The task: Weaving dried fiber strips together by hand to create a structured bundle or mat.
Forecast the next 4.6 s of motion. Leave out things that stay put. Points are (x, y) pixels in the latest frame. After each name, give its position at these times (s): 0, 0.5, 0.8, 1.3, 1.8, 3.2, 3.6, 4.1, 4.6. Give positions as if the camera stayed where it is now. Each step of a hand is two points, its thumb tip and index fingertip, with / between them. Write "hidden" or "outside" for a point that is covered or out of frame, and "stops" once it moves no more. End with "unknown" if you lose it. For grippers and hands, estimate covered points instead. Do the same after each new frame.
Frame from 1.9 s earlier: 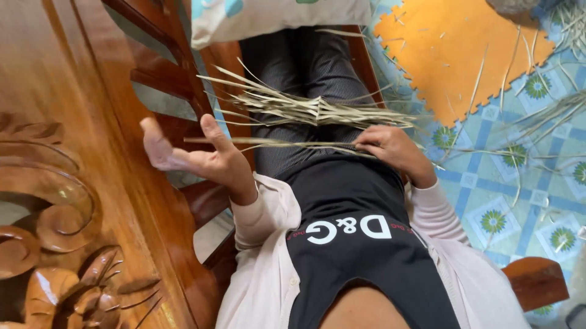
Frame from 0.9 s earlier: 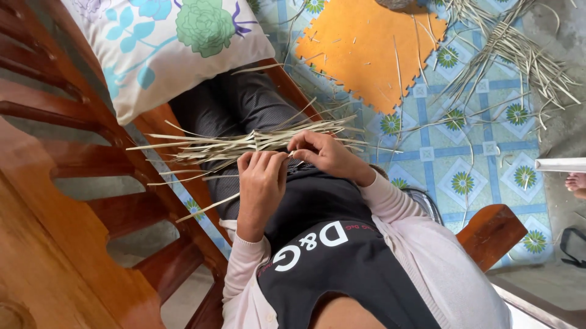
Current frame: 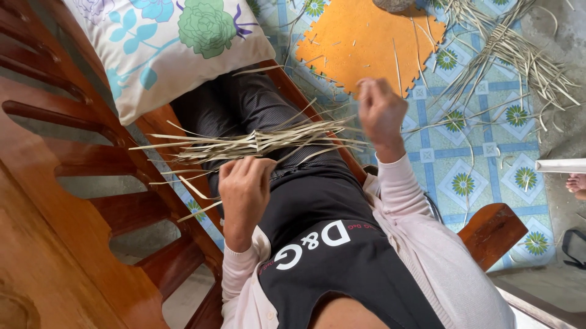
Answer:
single dried fiber strip: (288, 155) (282, 151) (283, 155) (293, 111) (275, 158) (299, 130) (297, 120) (291, 120) (286, 124)
left hand: (272, 162)/(273, 166) (278, 153)/(284, 148) (265, 152)/(265, 150) (170, 166)/(166, 159) (264, 156)/(271, 146) (284, 146)/(283, 145) (267, 143)/(268, 144) (261, 143)/(261, 140) (256, 141)/(257, 142)
right hand: (362, 86)/(357, 89) (285, 148)/(287, 165) (289, 152)/(291, 174) (366, 118)/(346, 132) (294, 160)/(281, 159) (316, 107)/(320, 95) (323, 102)/(327, 92) stops

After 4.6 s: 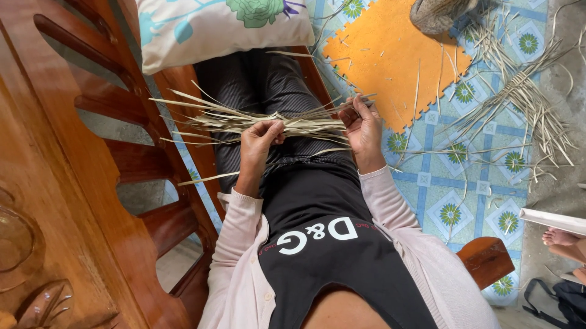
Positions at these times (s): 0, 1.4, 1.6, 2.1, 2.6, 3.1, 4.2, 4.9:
single dried fiber strip: (313, 113) (317, 109) (317, 108) (301, 118) (251, 115) (281, 118) (264, 120) (268, 115)
left hand: (281, 122)/(281, 124) (283, 126)/(283, 118) (284, 127)/(284, 119) (293, 130)/(297, 121) (269, 124)/(268, 119) (194, 129)/(194, 129) (281, 138)/(270, 138) (280, 136)/(275, 137)
right hand: (357, 98)/(359, 96) (302, 127)/(306, 119) (303, 122)/(306, 114) (299, 131)/(294, 130) (268, 129)/(267, 127) (280, 116)/(283, 113) (269, 119)/(269, 117) (279, 120)/(280, 117)

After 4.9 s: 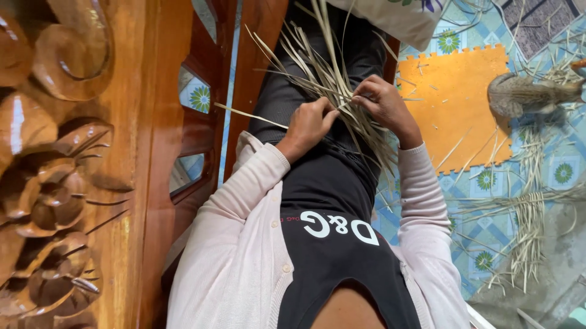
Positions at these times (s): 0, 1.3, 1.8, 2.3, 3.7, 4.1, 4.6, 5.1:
single dried fiber strip: (342, 87) (332, 90) (353, 103) (352, 94) (361, 48) (337, 24) (376, 52) (376, 52)
single dried fiber strip: (279, 125) (279, 125) (279, 125) (279, 125) (279, 125) (279, 125) (314, 136) (337, 140)
left hand: (339, 113)/(333, 111) (296, 73)/(295, 74) (260, 53)/(257, 50) (333, 104)/(329, 94) (339, 67)/(313, 64) (332, 68)/(316, 54) (320, 129)/(315, 128) (328, 139)/(323, 138)
right hand: (351, 98)/(353, 96) (372, 106)/(373, 106) (365, 105)/(367, 105) (345, 98)/(348, 93) (383, 68)/(385, 66) (359, 32)/(363, 23) (345, 168)/(343, 156) (340, 143)/(337, 143)

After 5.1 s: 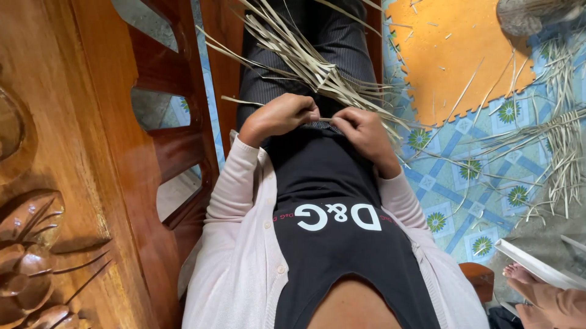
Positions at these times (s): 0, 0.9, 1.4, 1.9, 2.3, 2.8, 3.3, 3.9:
single dried fiber strip: (325, 120) (496, 158) outside outside outside outside outside outside
left hand: (318, 118)/(314, 118) (369, 128)/(374, 128) (377, 148)/(374, 156) (338, 120)/(334, 131) (383, 141)/(381, 139) (393, 123)/(379, 128) (333, 85)/(335, 94) (317, 75)/(325, 68)
right hand: (332, 119)/(329, 120) (396, 149)/(395, 143) (478, 125)/(463, 113) (467, 157)/(434, 139) (382, 145)/(358, 119) (398, 117)/(379, 97) (448, 94)/(452, 81) (452, 90)/(454, 78)

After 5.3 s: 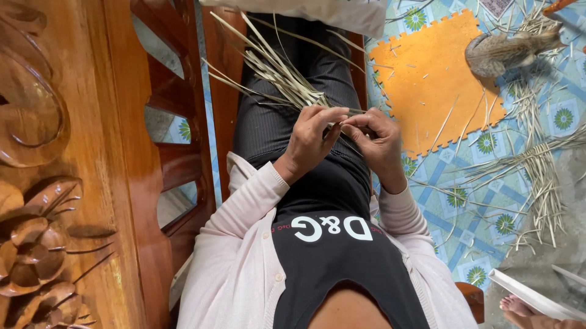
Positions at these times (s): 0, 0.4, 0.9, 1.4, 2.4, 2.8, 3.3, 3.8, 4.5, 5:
woven bundle of dried fiber strips: (316, 101) (316, 101) (316, 101) (314, 106) (318, 117) (318, 117) (319, 116) (317, 113) (317, 107) (319, 112)
single dried fiber strip: (346, 114) (304, 95) (304, 106) (310, 105) (312, 118) (312, 117) (314, 115) (326, 105) (309, 109) (308, 111)
left hand: (342, 121)/(346, 108) (254, 85)/(251, 71) (298, 110)/(293, 97) (312, 117)/(307, 108) (310, 118)/(312, 122) (313, 120)/(311, 117) (312, 117)/(312, 117) (311, 114)/(310, 122) (309, 112)/(311, 112) (309, 113)/(313, 111)
right hand: (343, 124)/(346, 123) (354, 103)/(356, 108) (319, 102)/(320, 99) (316, 101)/(320, 100) (317, 117)/(319, 114) (317, 115)/(320, 111) (315, 114)/(321, 110) (386, 63)/(392, 63) (308, 104)/(309, 89) (310, 117)/(309, 117)

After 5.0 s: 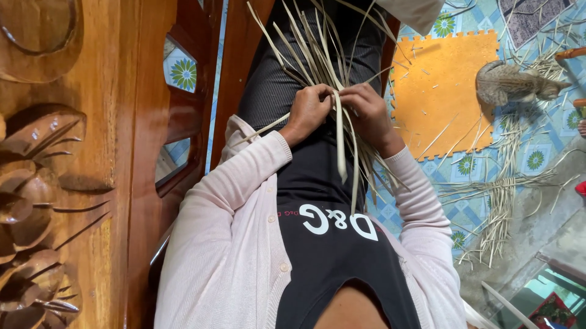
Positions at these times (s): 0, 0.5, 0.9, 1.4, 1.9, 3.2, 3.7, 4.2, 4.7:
single dried fiber strip: (333, 93) (336, 97) (337, 96) (337, 94) (340, 95) (348, 97) stops
left hand: (332, 95)/(336, 93) (338, 96)/(338, 94) (338, 98)/(339, 96) (338, 97)/(338, 98) (339, 99)/(340, 98) (347, 97)/(342, 100) (346, 102)/(339, 104) (350, 99)/(340, 105) (353, 101)/(346, 97)
right hand: (336, 101)/(335, 100) (338, 117)/(335, 110) (346, 98)/(342, 96) (342, 82)/(339, 82) (345, 86)/(348, 90) (353, 104)/(355, 95) (351, 91)/(351, 90) (358, 98)/(363, 92) (353, 94)/(356, 97)

